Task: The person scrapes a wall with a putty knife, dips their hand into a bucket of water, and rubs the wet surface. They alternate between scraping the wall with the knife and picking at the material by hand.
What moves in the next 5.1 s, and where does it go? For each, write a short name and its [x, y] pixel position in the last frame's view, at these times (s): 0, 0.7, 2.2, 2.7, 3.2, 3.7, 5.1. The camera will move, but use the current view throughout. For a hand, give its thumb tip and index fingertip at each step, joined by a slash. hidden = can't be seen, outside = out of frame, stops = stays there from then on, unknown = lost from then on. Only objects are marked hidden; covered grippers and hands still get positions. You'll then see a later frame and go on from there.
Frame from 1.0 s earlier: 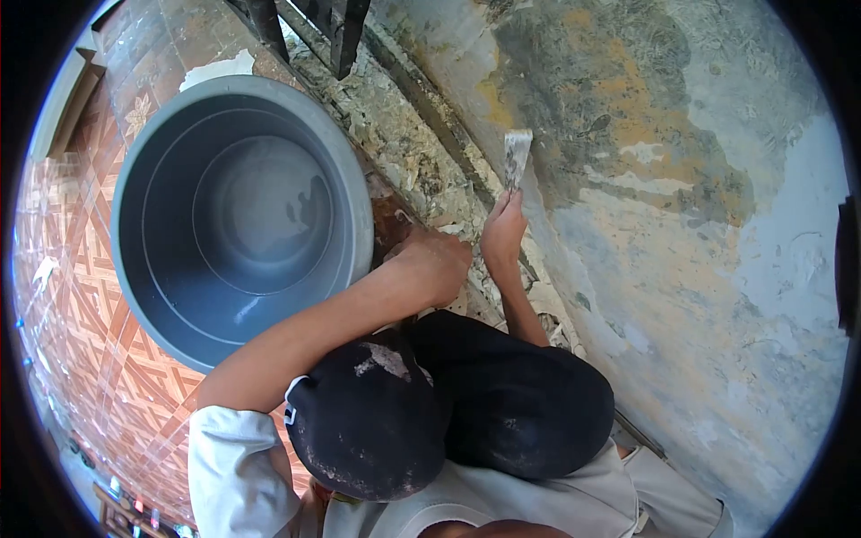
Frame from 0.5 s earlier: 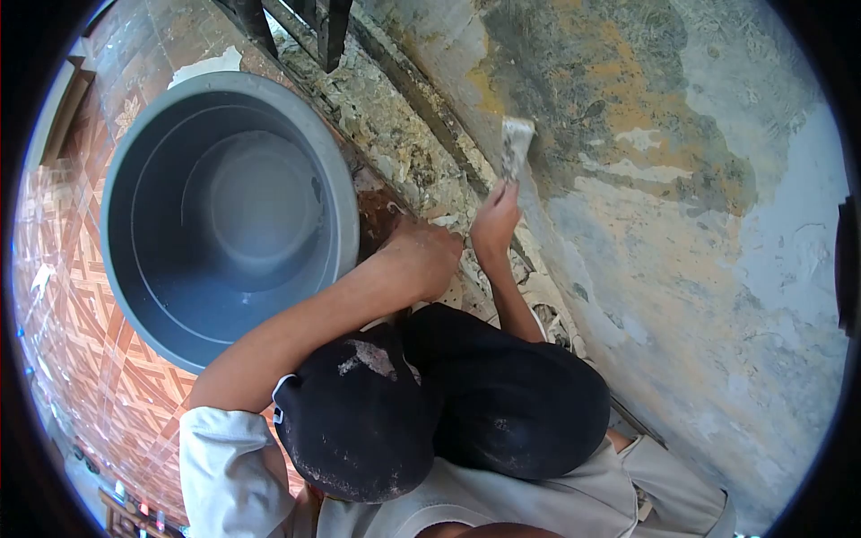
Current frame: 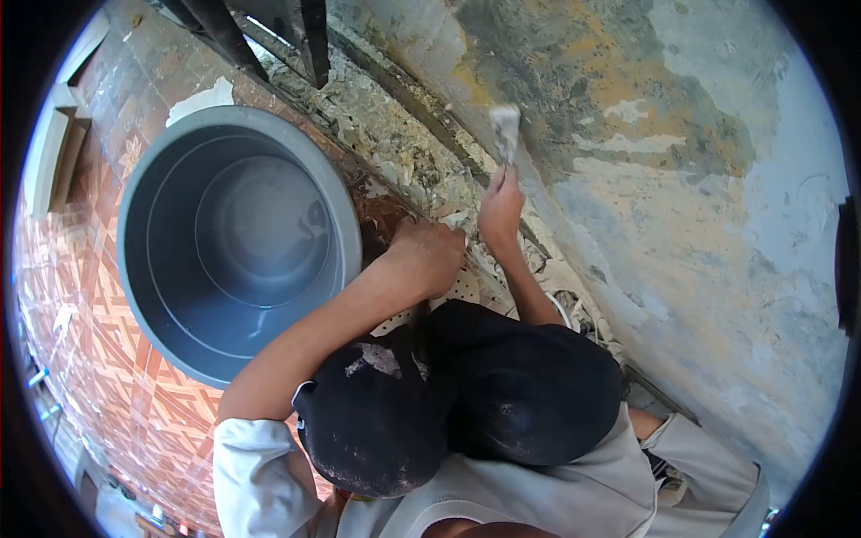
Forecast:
metal putty knife: [507, 141] [502, 136] [495, 156] [506, 148] [494, 146] [496, 143] [493, 135]
right hand: [499, 169]/[499, 170] [498, 177]/[496, 176] [487, 186]/[501, 173] [505, 185]/[512, 192] [480, 177]/[484, 183] [485, 173]/[491, 176] [485, 160]/[492, 162]

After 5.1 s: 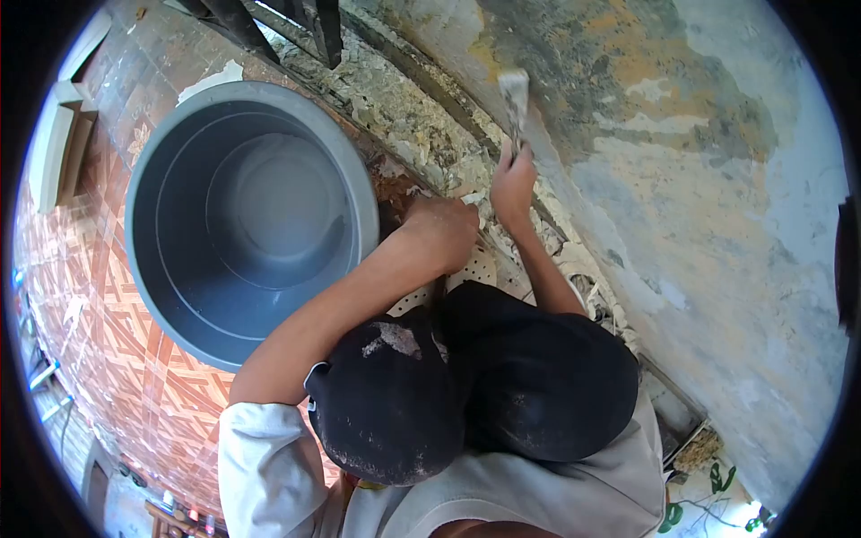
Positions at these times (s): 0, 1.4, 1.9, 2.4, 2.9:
metal putty knife: [515, 113] [537, 125] [508, 136] [486, 155] [462, 243]
left hand: [470, 241]/[457, 224] [463, 240]/[457, 220] [462, 238]/[457, 218] [444, 265]/[447, 242] [442, 282]/[433, 263]
right hand: [507, 138]/[513, 142] [538, 155]/[543, 155] [524, 169]/[536, 157] [498, 183]/[499, 178] [464, 219]/[453, 235]

